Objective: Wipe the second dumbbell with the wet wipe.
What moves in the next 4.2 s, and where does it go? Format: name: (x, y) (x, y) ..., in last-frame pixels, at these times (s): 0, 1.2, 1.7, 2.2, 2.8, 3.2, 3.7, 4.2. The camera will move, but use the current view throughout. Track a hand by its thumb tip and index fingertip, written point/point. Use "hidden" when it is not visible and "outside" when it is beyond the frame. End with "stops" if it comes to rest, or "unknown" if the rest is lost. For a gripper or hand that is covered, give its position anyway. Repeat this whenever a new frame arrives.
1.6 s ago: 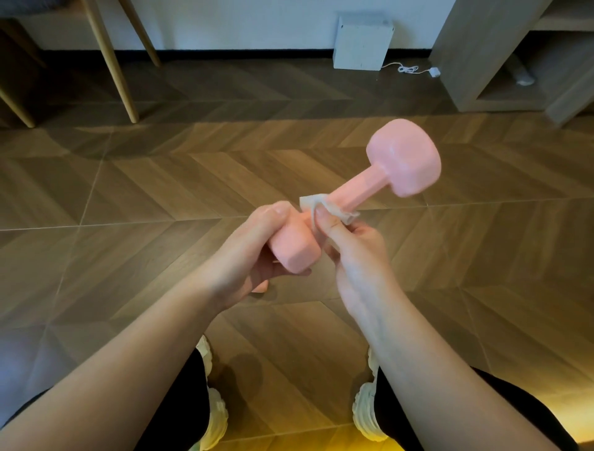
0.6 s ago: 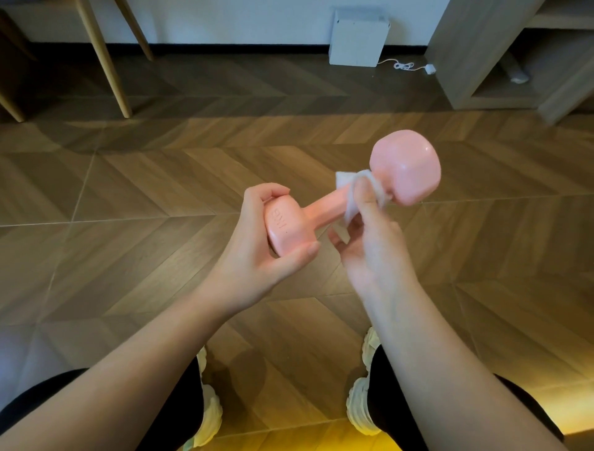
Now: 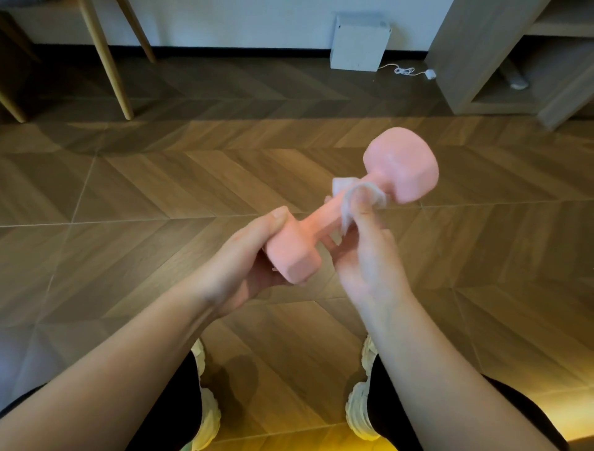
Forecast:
pink dumbbell: (343, 206) (346, 185) (337, 185) (347, 188) (340, 206) (335, 203) (321, 229) (301, 253)
pink dumbbell: (256, 286) (256, 286) (256, 286) (256, 286) (256, 286) (256, 286) (256, 286) (254, 247)
white wet wipe: (355, 196) (342, 182) (327, 188) (345, 186) (358, 191) (355, 191) (325, 230) (301, 257)
left hand: (288, 212)/(312, 236) (274, 189)/(318, 243) (267, 188)/(309, 246) (305, 215)/(288, 229) (309, 256)/(277, 210) (306, 257)/(272, 194) (309, 259)/(281, 239) (255, 257)/(248, 255)
right hand: (352, 194)/(337, 186) (340, 182)/(341, 172) (323, 185)/(318, 187) (345, 178)/(335, 173) (350, 187)/(341, 190) (362, 176)/(341, 182) (307, 235)/(303, 237) (293, 261)/(296, 263)

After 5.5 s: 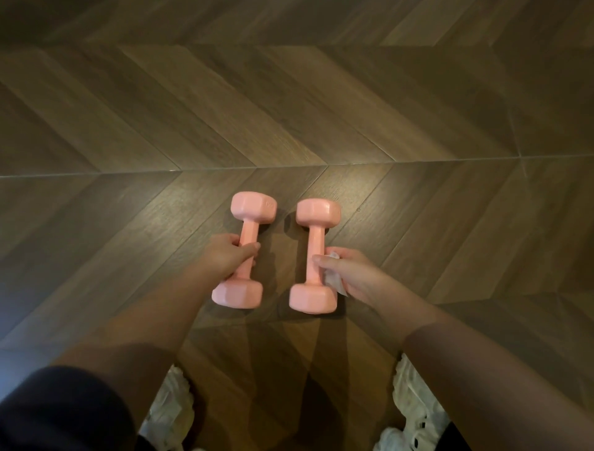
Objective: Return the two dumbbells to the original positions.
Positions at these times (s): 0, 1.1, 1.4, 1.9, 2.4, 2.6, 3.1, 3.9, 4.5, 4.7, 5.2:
pink dumbbell: (316, 254) hidden hidden hidden outside outside outside outside outside outside outside
pink dumbbell: (246, 249) hidden hidden outside outside outside outside outside outside outside outside
white wet wipe: (335, 278) hidden outside outside outside outside hidden hidden hidden hidden hidden

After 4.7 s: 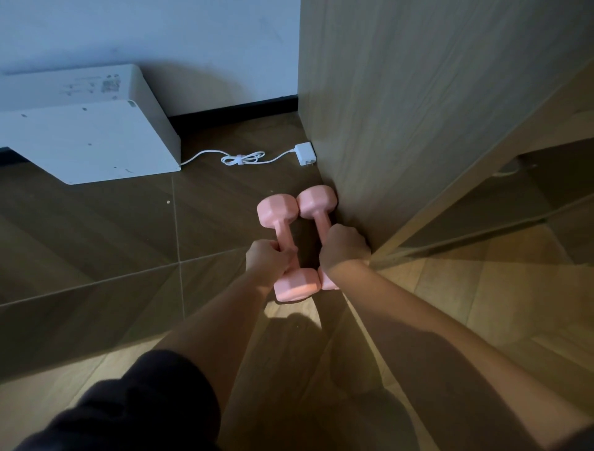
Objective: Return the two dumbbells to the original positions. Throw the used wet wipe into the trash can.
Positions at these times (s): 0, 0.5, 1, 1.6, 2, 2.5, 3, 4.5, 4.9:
left hand: (291, 249)/(291, 255) (303, 294)/(311, 265) (302, 301)/(306, 255) outside/(475, 398) unknown
right hand: (333, 244)/(331, 243) (346, 280)/(332, 256) (349, 284)/(333, 252) outside/(577, 303) unknown

